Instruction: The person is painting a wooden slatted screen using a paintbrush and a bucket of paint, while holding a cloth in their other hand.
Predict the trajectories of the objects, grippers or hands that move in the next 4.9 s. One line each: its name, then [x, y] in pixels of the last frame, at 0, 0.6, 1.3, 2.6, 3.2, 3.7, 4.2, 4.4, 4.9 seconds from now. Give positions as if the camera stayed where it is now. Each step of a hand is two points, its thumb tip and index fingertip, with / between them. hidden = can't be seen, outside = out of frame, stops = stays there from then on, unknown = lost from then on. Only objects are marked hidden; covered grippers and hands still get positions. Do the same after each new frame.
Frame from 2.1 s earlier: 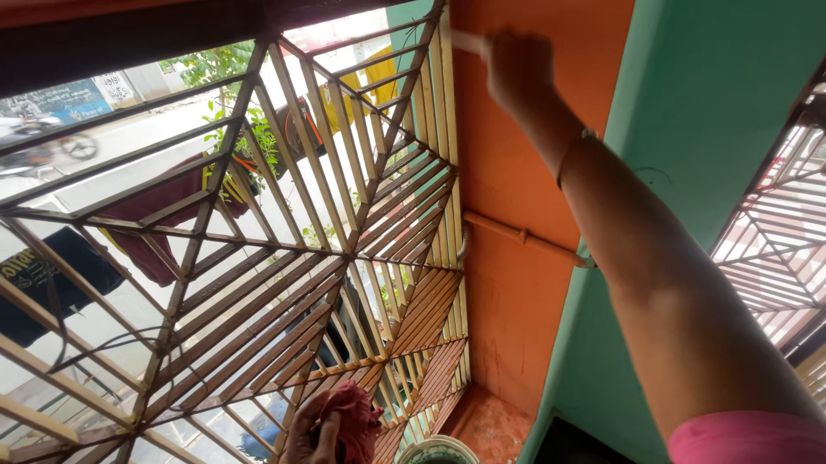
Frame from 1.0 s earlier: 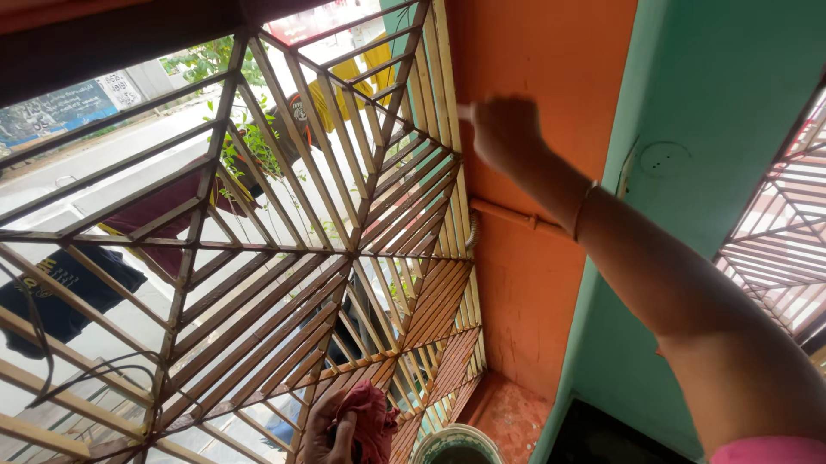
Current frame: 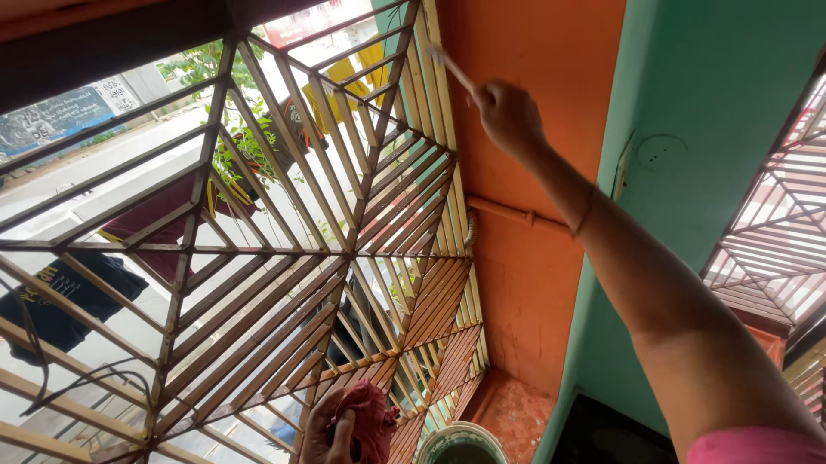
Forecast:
white toothbrush: [458, 73] [461, 66] [429, 80] [450, 109] [438, 94] [440, 138] [424, 131] [426, 129] [431, 123]
crumpled red cloth: [369, 419] [361, 422] [364, 429] [368, 422] [364, 428] [363, 437] [369, 434] [366, 430] [370, 437]
right hand: [479, 91]/[477, 107] [472, 66]/[457, 89] [447, 75]/[457, 80] [451, 84]/[464, 94] [462, 117]/[473, 135] [450, 139]/[457, 151] [440, 132]/[454, 130] [446, 138]/[457, 131] [454, 129]/[456, 120]

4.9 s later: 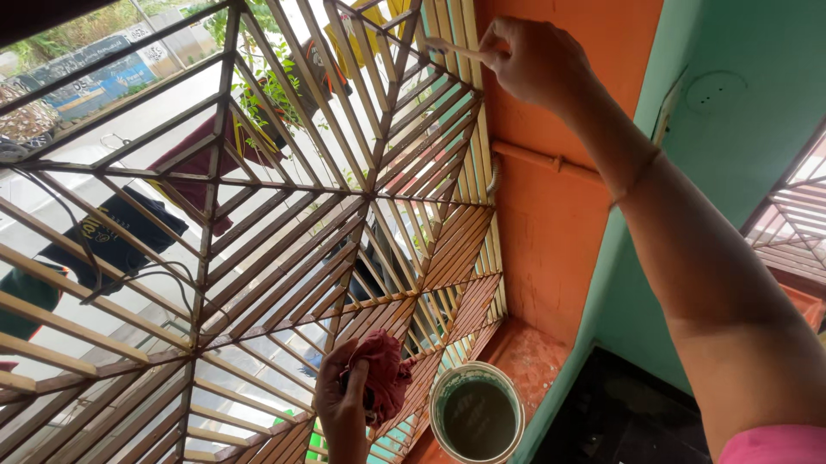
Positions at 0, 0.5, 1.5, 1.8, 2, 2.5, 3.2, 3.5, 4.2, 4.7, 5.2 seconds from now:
white toothbrush: [462, 52] [448, 51] [468, 267] [471, 398] [473, 411] [477, 448] [474, 24] [465, 37] [457, 66] [445, 58] [448, 78]
crumpled red cloth: [381, 374] [377, 378] [377, 359] [390, 418] outside outside [371, 396] [371, 407] [375, 406] [371, 409] [358, 418]
left hand: [360, 362]/[354, 345] [355, 365]/[351, 347] [360, 356]/[355, 343] [375, 411]/[372, 395] outside/[361, 461] outside/[362, 462] [349, 391]/[347, 368] [350, 395]/[345, 373] [350, 392]/[345, 372] [348, 395]/[345, 376] [337, 408]/[332, 387]
right hand: [489, 59]/[492, 49] [469, 57]/[476, 57] [483, 264]/[486, 266] [487, 400]/[485, 399] [493, 450]/[493, 452] [491, 451]/[490, 447] [500, 32]/[498, 26] [492, 41]/[492, 40] [498, 66]/[493, 67] [475, 68]/[466, 68] [466, 81]/[463, 100]

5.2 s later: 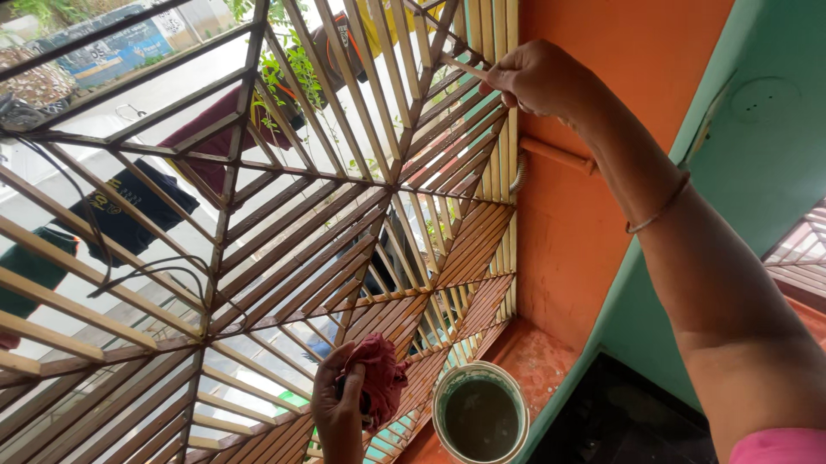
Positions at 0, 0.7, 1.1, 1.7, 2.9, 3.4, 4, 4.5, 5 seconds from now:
white toothbrush: [474, 71] [473, 70] [455, 67] [493, 32] [440, 1] [453, 16] [460, 15] outside [509, 3]
crumpled red cloth: [377, 379] [375, 378] [377, 374] [371, 374] [376, 366] [370, 371] [371, 373] [375, 358] [377, 357]
left hand: [358, 369]/[354, 350] [352, 370]/[349, 350] [354, 364]/[351, 344] [350, 363]/[346, 343] [353, 360]/[349, 339] [347, 363]/[343, 345] [348, 363]/[344, 343] [350, 349]/[349, 331] [353, 346]/[351, 327]
right hand: [491, 74]/[486, 92] [491, 80]/[491, 98] [465, 70]/[478, 87] [517, 48]/[523, 69] [455, 4]/[467, 26] [476, 24]/[485, 25] [483, 26]/[498, 36] [532, 7]/[532, 18] [531, 18]/[523, 46]

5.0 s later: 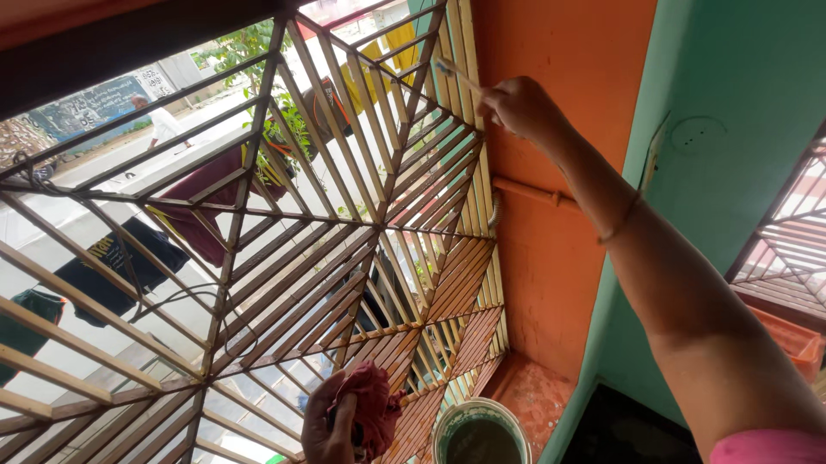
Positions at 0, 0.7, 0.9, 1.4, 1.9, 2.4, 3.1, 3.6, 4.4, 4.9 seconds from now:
white toothbrush: [469, 82] [486, 53] [453, 49] [460, 48] [434, 26] [407, 72] [426, 169] [422, 169] [413, 219] [405, 261]
crumpled red cloth: [370, 409] [368, 403] [368, 400] [363, 409] [361, 410] [361, 419] [359, 433] [362, 442] [359, 449] [357, 449]
left hand: [346, 398]/[343, 378] [342, 396]/[339, 374] [343, 395]/[341, 374] [337, 408]/[332, 384] [340, 404]/[336, 384] [339, 409]/[334, 389] [331, 424]/[328, 404] [338, 435]/[334, 415] [339, 440]/[333, 420] [335, 446]/[331, 428]
right hand: [487, 93]/[484, 114] [504, 65]/[488, 95] [466, 55]/[450, 83] [480, 66]/[473, 94] [447, 20]/[463, 45] [438, 85]/[444, 97] [446, 180]/[457, 179] [438, 184]/[458, 198] [429, 223]/[446, 230] [421, 268]/[435, 276]

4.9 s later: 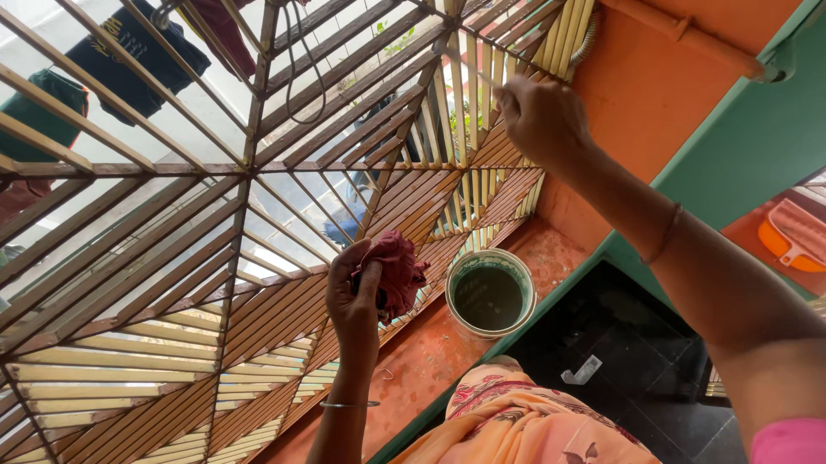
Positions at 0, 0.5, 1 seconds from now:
white toothbrush: [478, 72] [485, 238] hidden
crumpled red cloth: [394, 272] [395, 280] [448, 311]
left hand: [372, 265]/[369, 248] [381, 272]/[378, 256] [438, 311]/[440, 288]
right hand: [498, 85]/[512, 101] [502, 246]/[510, 246] [471, 313]/[466, 283]

